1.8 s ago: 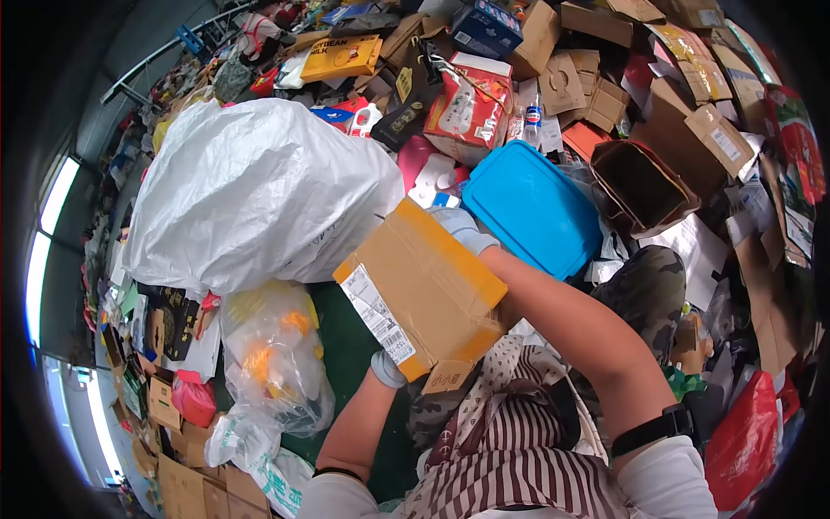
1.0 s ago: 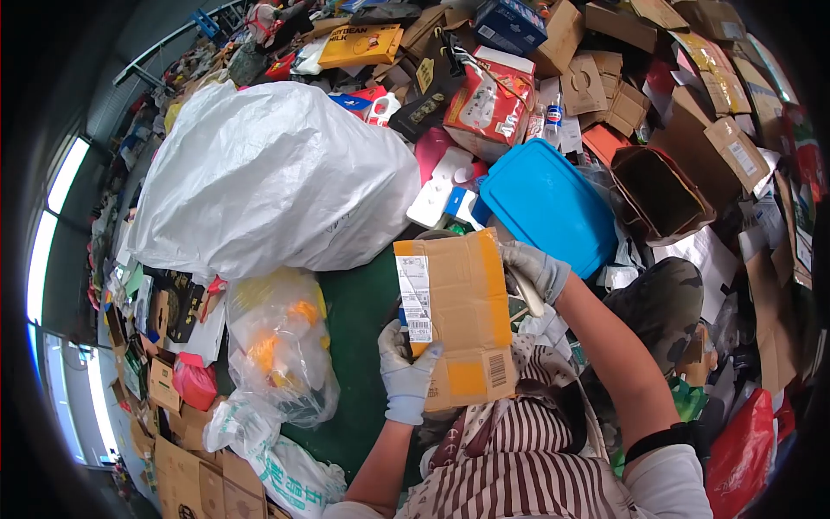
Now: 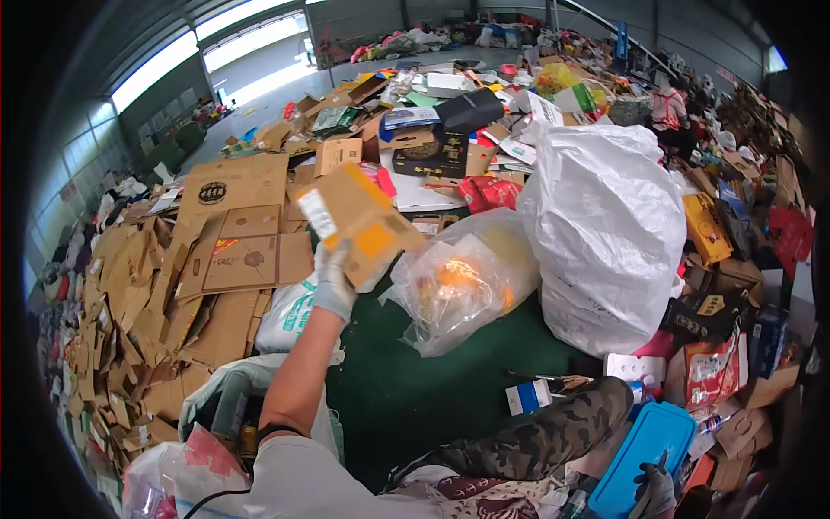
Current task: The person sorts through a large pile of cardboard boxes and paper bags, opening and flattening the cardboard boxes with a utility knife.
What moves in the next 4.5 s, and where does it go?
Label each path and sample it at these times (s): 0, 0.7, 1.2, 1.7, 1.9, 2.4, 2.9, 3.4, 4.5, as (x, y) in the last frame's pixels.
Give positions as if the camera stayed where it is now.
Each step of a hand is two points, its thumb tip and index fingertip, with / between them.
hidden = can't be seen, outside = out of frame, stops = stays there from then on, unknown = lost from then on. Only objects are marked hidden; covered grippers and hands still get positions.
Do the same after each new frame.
brown cardboard box with shiny yellow tape: outside outside outside (709, 509) (704, 509) hidden (610, 511) (563, 510) (623, 491)
red gift carton with rope handles: hidden outside outside (685, 498) (677, 498) (676, 479) stops
left hand: (343, 267)/(350, 260) (678, 453)/(679, 451) (580, 510)/(580, 509) (584, 502)/(583, 501) (594, 491)/(594, 490) (602, 485)/(600, 490) (665, 410)/(670, 428) (603, 439)/(606, 428) (649, 505)/(648, 511)
right hand: (649, 469)/(645, 469) outside unknown

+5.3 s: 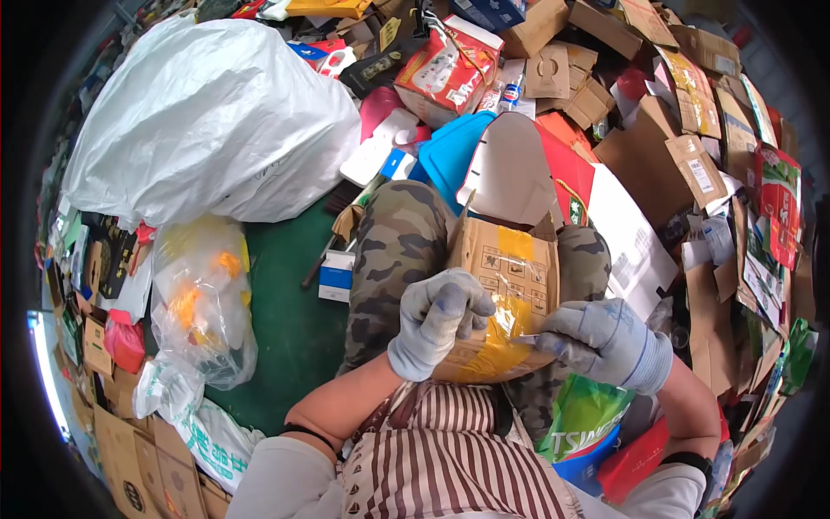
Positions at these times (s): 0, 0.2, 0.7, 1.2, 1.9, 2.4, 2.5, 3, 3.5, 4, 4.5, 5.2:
brown cardboard box with shiny yellow tape: (501, 301) (490, 296) (484, 295) (499, 292) (505, 291) (505, 291) (507, 291) (509, 303) (514, 317) (510, 334) (502, 317) (481, 303)
utility knife: (532, 340) (507, 332) (491, 333) hidden hidden hidden hidden hidden hidden hidden hidden hidden
left hand: (446, 287)/(483, 313) (437, 283)/(475, 315) (447, 280)/(476, 312) (455, 296)/(478, 330) (473, 352)/(482, 337) (463, 358)/(484, 327) (463, 361)/(483, 331) (470, 376)/(478, 352) (476, 424)/(477, 402) (453, 434)/(461, 429) (474, 402)/(482, 397) (462, 262)/(456, 253)
right hand: (550, 349)/(545, 334) (525, 341)/(522, 327) (509, 338)/(510, 324) (518, 345)/(520, 334) (531, 335)/(538, 320) (516, 348)/(520, 336) (515, 353)/(514, 341) (522, 375)/(514, 362) (511, 409)/(514, 381) (548, 413)/(548, 388) (565, 380)/(560, 365) (487, 240)/(484, 246)

